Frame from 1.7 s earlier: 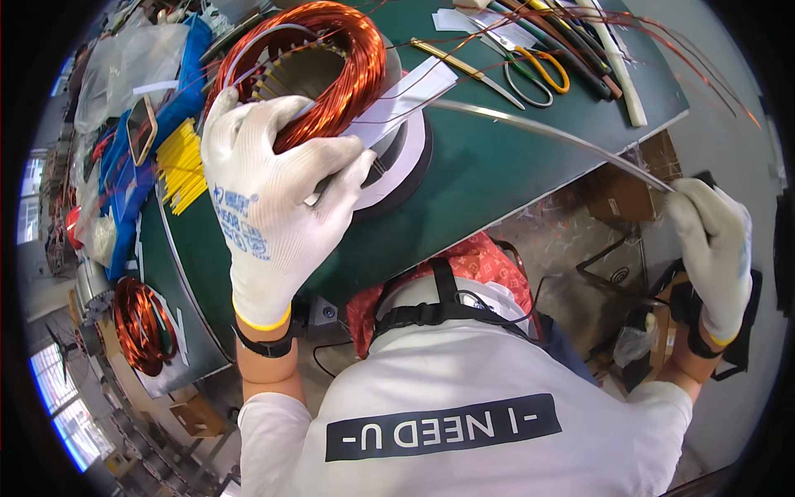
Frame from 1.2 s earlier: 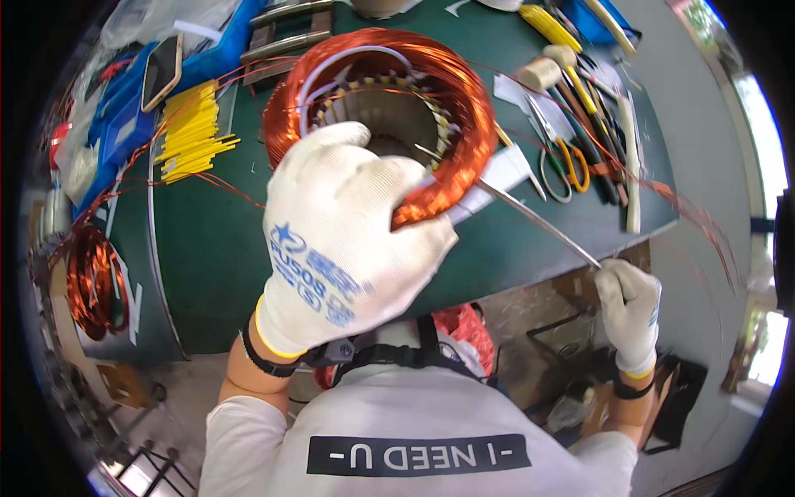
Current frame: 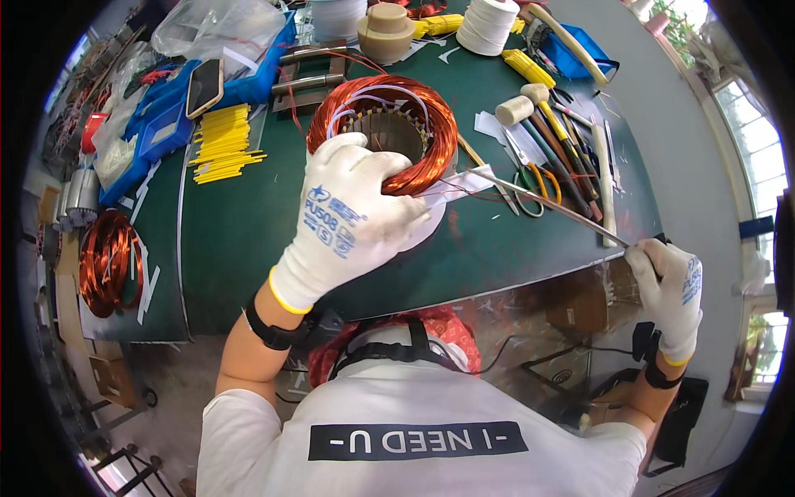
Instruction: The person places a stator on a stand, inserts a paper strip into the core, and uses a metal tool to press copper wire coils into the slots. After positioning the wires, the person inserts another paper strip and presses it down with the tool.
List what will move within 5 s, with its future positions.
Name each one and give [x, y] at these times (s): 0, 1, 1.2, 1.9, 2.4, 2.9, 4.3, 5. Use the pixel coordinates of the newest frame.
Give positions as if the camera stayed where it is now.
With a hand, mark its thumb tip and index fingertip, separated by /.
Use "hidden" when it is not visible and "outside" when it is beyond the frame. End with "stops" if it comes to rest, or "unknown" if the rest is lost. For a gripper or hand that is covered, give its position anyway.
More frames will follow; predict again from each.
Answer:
stator with copper coils: [383, 142] [389, 143] [393, 151] [406, 158] [406, 158] [403, 159] [425, 154] [405, 152]
long thin metal rod: [553, 206] [510, 218] [511, 222] [501, 159] [504, 175] stops
narrow white paper strip: [460, 185] [462, 186] [463, 196] [390, 285] [527, 286] hidden hidden hidden
left hand: [408, 218]/[410, 205] [428, 221]/[417, 214] [429, 221]/[425, 215] [347, 292]/[340, 284] [382, 306]/[368, 290] [405, 237]/[357, 124] [432, 221]/[424, 164] [417, 199]/[410, 167]
right hand: [635, 253]/[635, 257] [541, 253]/[539, 269] [540, 260]/[538, 279] [544, 213]/[539, 194] [548, 302]/[553, 284] [611, 236]/[617, 214] [543, 148]/[543, 134] [529, 149]/[527, 137]

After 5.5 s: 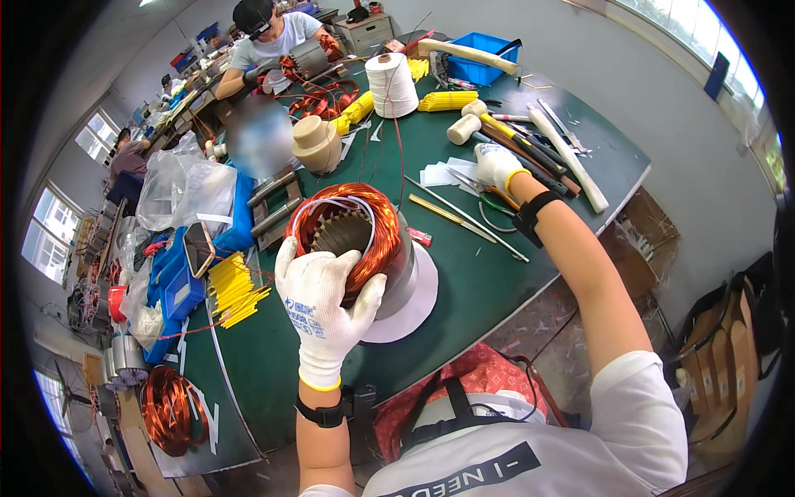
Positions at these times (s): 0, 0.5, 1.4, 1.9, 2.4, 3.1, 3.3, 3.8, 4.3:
white insulation paper sheet: hidden [461, 172] [489, 287] [468, 376] [461, 316] [392, 321] [377, 318] [409, 278] hidden
left hand: [377, 278]/[358, 257] [375, 274]/[355, 258] [342, 328]/[290, 298] [420, 370]/[428, 360] [310, 309]/[307, 295] [335, 307]/[295, 256] [335, 293]/[309, 253] [377, 265]/[338, 260] [302, 209]/[315, 193]
right hand: [483, 175]/[481, 163] [474, 179]/[477, 171] [531, 245]/[529, 261] [479, 364]/[437, 325] [474, 311]/[453, 299] [402, 315]/[410, 310] [388, 309]/[394, 306] [401, 236]/[405, 234] [374, 182]/[375, 188]

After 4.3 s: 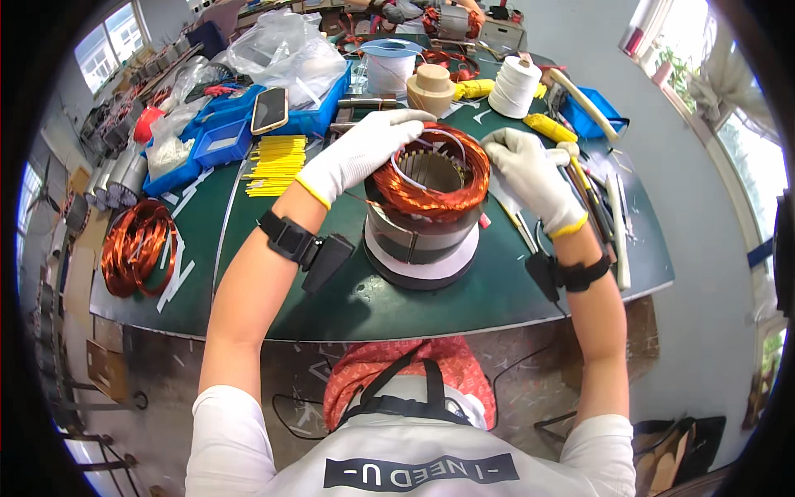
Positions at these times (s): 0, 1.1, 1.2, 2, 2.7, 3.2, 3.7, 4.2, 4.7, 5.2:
white insulation paper sheet: hidden [477, 139] [474, 136] [476, 139] [473, 137] [490, 154] [497, 158] stops
flat bamboo stick tool: [512, 219] [512, 219] [512, 219] [512, 219] [512, 219] [512, 219] [512, 219] [512, 219] [512, 219] [511, 200]
left hand: [422, 128]/[431, 125] [438, 127]/[448, 127] [439, 126]/[450, 126] [430, 128]/[439, 127] [438, 119]/[449, 125] [441, 109]/[451, 124] [445, 112]/[451, 126] [448, 123]/[445, 124] [435, 129]/[423, 117] [413, 131]/[411, 119]
right hand: [488, 148]/[481, 154] [494, 143]/[490, 151] [492, 139]/[488, 147] [489, 142]/[486, 148] [482, 134]/[486, 144] [457, 125]/[472, 127] [471, 131]/[481, 140] [469, 126]/[479, 140] [538, 150]/[540, 159] [514, 207]/[517, 201]

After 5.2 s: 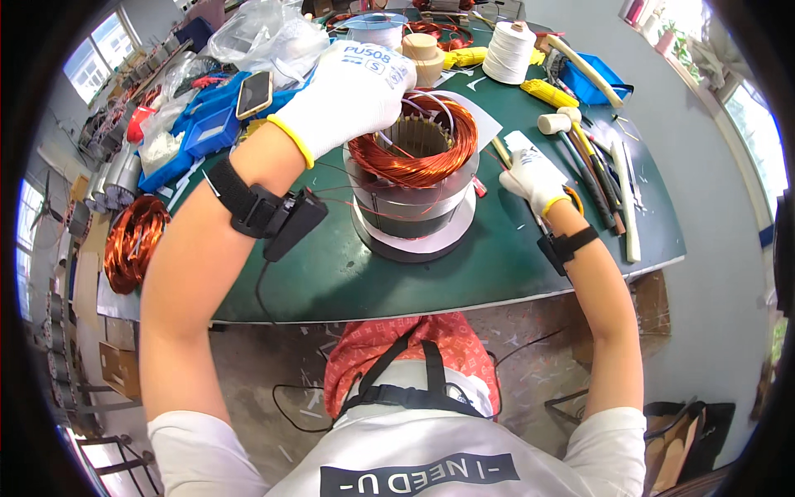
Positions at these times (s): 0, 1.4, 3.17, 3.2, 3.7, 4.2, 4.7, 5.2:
stator with copper coils: [412, 155] [425, 161] [452, 150] [451, 150] [433, 158] [405, 164] [400, 161] [399, 160]
white insulation paper sheet: hidden hidden hidden hidden hidden hidden [524, 145] [578, 145]
flat bamboo stick tool: [509, 168] [424, 80] [364, 140] [365, 138] [519, 127] [492, 198] stops
left hand: [392, 97]/[391, 86] [432, 96]/[443, 91] [419, 93]/[437, 99] [419, 93]/[437, 99] [426, 84]/[442, 86] [407, 91]/[423, 92] [405, 89]/[417, 90] [386, 77]/[397, 73]
right hand: [514, 176]/[518, 170] [493, 56]/[493, 48] [471, 93]/[464, 86] [471, 93]/[464, 86] [537, 144]/[536, 131] [536, 147]/[516, 130] [529, 148]/[524, 134] [593, 149]/[584, 121]

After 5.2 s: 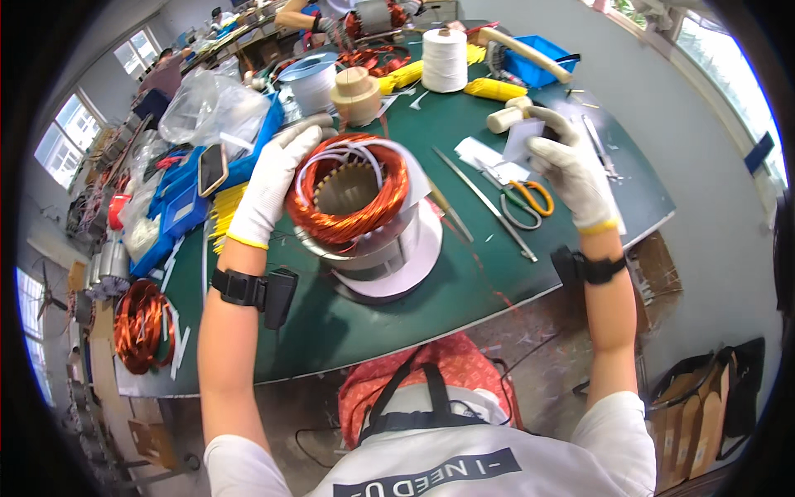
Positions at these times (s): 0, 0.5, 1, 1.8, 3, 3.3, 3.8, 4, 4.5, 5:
stator with copper coils: [354, 204] [353, 200] [356, 209] [364, 207] [376, 202] [375, 198] [381, 200] [385, 193] [379, 195] [379, 201]
white insulation paper sheet: [522, 140] [519, 237] [506, 259] [415, 265] [447, 192] [442, 174] [434, 167] [437, 153] [423, 148] [404, 137]
left hand: [317, 133]/[329, 123] [325, 271]/[316, 255] [327, 288]/[327, 278] [349, 261]/[337, 173] [330, 134]/[350, 137] [327, 129]/[336, 157] [333, 133]/[345, 145] [338, 128]/[352, 136] [333, 134]/[349, 141] [336, 136]/[350, 140]
right hand: [536, 141]/[523, 113] [524, 262]/[529, 199] [518, 261]/[499, 226] [421, 255]/[427, 245] [421, 152]/[421, 156] [409, 145]/[408, 152] [406, 138]/[406, 146] [402, 129]/[407, 134] [403, 131]/[402, 143] [401, 138]/[406, 147]

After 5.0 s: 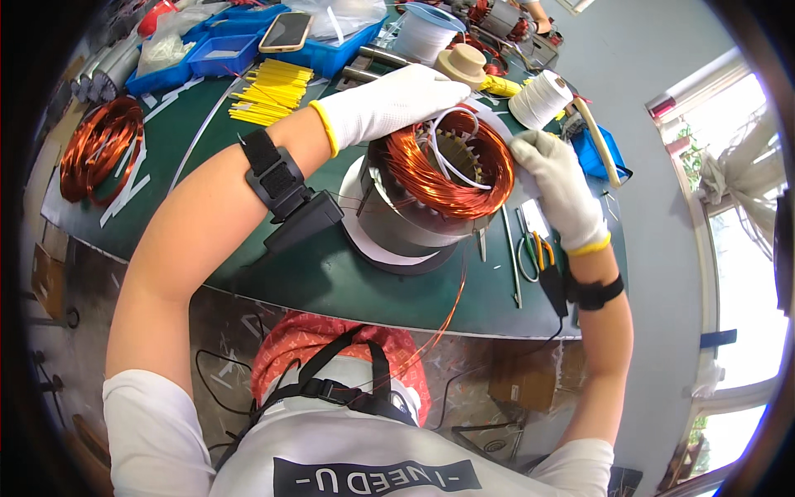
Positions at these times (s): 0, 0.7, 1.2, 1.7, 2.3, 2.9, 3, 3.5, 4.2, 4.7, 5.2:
white insulation paper sheet: [512, 144] [526, 163] [521, 154] [525, 161] [516, 145] [523, 157] [525, 160] [521, 159] [528, 179] [520, 180] [524, 186]
left hand: [471, 97]/[465, 109] [478, 95]/[472, 112] [483, 99]/[476, 107] [481, 103]/[471, 111] [477, 107]/[477, 112] [482, 100]/[473, 110] [483, 112]/[470, 114] [478, 102]/[475, 116] [462, 95]/[455, 107] stops
right hand: [513, 144]/[503, 151] [520, 139]/[510, 144] [523, 145]/[518, 158] [518, 137]/[512, 159] [529, 139]/[519, 147] [508, 120]/[506, 137] [520, 131]/[514, 148] [507, 123]/[506, 143] [540, 175]/[528, 174] [523, 163]/[501, 157] [524, 151]/[506, 149]

